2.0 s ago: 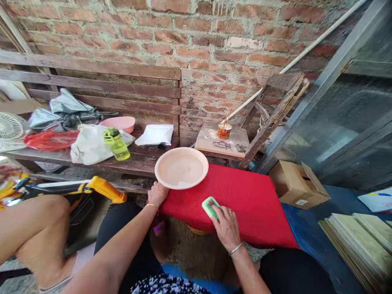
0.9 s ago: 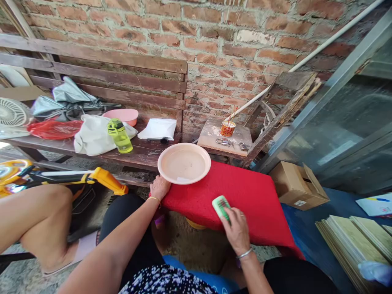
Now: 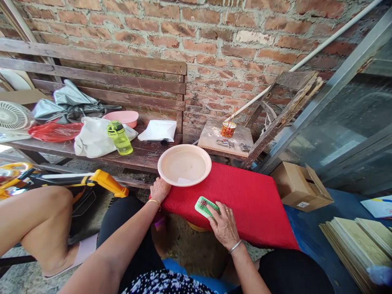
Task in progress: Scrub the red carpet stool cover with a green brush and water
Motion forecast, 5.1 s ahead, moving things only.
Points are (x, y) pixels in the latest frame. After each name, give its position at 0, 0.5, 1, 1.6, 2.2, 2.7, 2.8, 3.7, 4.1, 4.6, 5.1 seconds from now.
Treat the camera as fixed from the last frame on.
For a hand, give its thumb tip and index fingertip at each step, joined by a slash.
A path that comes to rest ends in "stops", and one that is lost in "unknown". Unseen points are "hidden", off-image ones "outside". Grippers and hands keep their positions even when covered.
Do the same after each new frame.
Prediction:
green scrub brush: (207, 208) (219, 206) (219, 206) (261, 207) (232, 191) (297, 210) (281, 201) (284, 199) (215, 190) (279, 187) (230, 198)
left hand: (168, 180)/(165, 179) (168, 180)/(165, 179) (168, 180)/(165, 179) (168, 180)/(165, 179) (168, 180)/(165, 179) (165, 181)/(163, 177) (165, 182)/(163, 177) (164, 184)/(162, 175) (162, 183)/(161, 179) (161, 185)/(161, 181) (166, 182)/(166, 181)
right hand: (211, 218)/(207, 207) (224, 214)/(222, 202) (223, 213)/(224, 203) (261, 210)/(267, 207) (236, 198)/(235, 191) (299, 209)/(299, 211) (282, 203)/(283, 202) (284, 202)/(288, 200) (219, 196)/(216, 191) (279, 188)/(282, 187) (234, 203)/(232, 198)

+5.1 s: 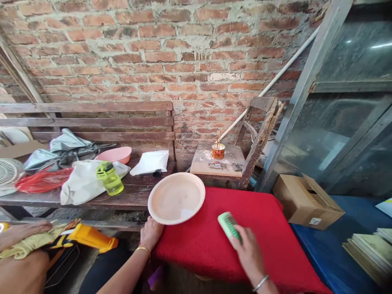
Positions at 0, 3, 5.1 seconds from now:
left hand: (160, 219)/(160, 217) (161, 217)/(160, 215) (186, 198)/(184, 203)

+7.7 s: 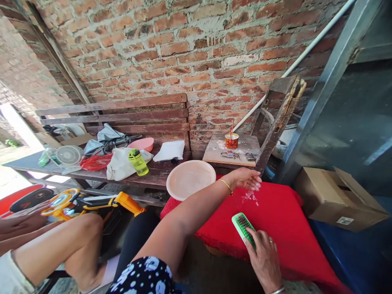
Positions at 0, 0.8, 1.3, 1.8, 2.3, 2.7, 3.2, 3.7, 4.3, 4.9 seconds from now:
green scrub brush: (245, 229) (245, 229) (258, 230) (231, 225) (239, 226) (212, 219) (222, 215) (230, 216) (216, 214) (261, 211)
left hand: (265, 173)/(263, 181) (221, 214)/(221, 213) (236, 247)/(228, 218) (196, 217)/(203, 210) (198, 214)/(205, 212) (196, 215)/(203, 212) (199, 214)/(207, 213) (201, 214)/(208, 215) (204, 217)/(210, 216) (213, 219)/(214, 208)
right hand: (247, 238)/(247, 229) (247, 238)/(247, 229) (258, 237)/(261, 228) (228, 233)/(234, 223) (232, 229)/(241, 219) (209, 224)/(216, 213) (219, 217)/(220, 208) (227, 219)/(228, 210) (216, 218)/(216, 208) (257, 211)/(259, 205)

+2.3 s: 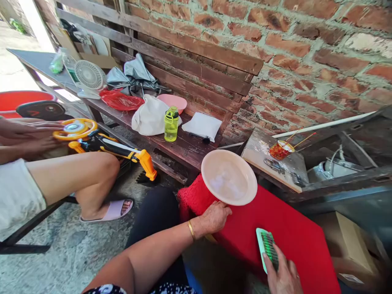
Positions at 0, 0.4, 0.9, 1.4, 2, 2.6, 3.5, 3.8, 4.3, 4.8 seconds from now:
green scrub brush: (268, 250) (236, 225) (246, 225) (254, 230) (242, 222) (292, 244) (261, 217) (313, 250) (269, 225) (299, 239)
left hand: (224, 215)/(231, 215) (222, 215)/(230, 215) (223, 213)/(229, 215) (226, 215)/(230, 217) (231, 222)/(236, 222) (239, 228)/(240, 215) (231, 217)/(235, 214) stops
right hand: (262, 251)/(267, 241) (233, 229)/(240, 220) (243, 227)/(244, 216) (250, 232)/(251, 221) (241, 227)/(242, 215) (290, 244)/(290, 235) (262, 223)/(260, 211) (312, 255)/(310, 244) (270, 232)/(266, 217) (299, 245)/(298, 235)

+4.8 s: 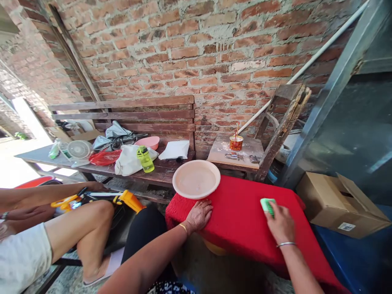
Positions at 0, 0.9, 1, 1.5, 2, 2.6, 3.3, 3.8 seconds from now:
green scrub brush: (268, 207) (259, 211) (258, 212) (245, 207) (237, 197) (297, 208) (228, 189) (302, 199)
right hand: (268, 211)/(268, 204) (258, 217)/(253, 208) (258, 216)/(254, 207) (247, 211)/(243, 203) (238, 206)/(237, 197) (296, 214)/(297, 206) (230, 195)/(226, 187) (301, 199)/(306, 196)

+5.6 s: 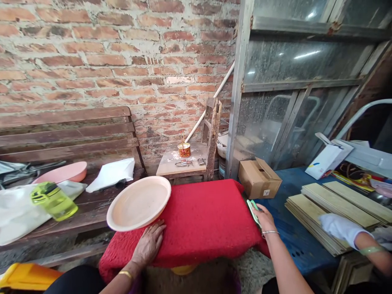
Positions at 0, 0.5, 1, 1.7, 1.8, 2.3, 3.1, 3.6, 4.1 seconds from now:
green scrub brush: (254, 212) (254, 213) (251, 215) (245, 217) (224, 223) (197, 232) (217, 225) (214, 223) (180, 225)
left hand: (161, 232)/(166, 226) (161, 233)/(167, 226) (162, 232)/(167, 226) (163, 233)/(169, 226) (163, 234)/(169, 226) (154, 236)/(161, 236) (145, 237)/(147, 238) (152, 236)/(155, 237) (152, 237)/(157, 234)

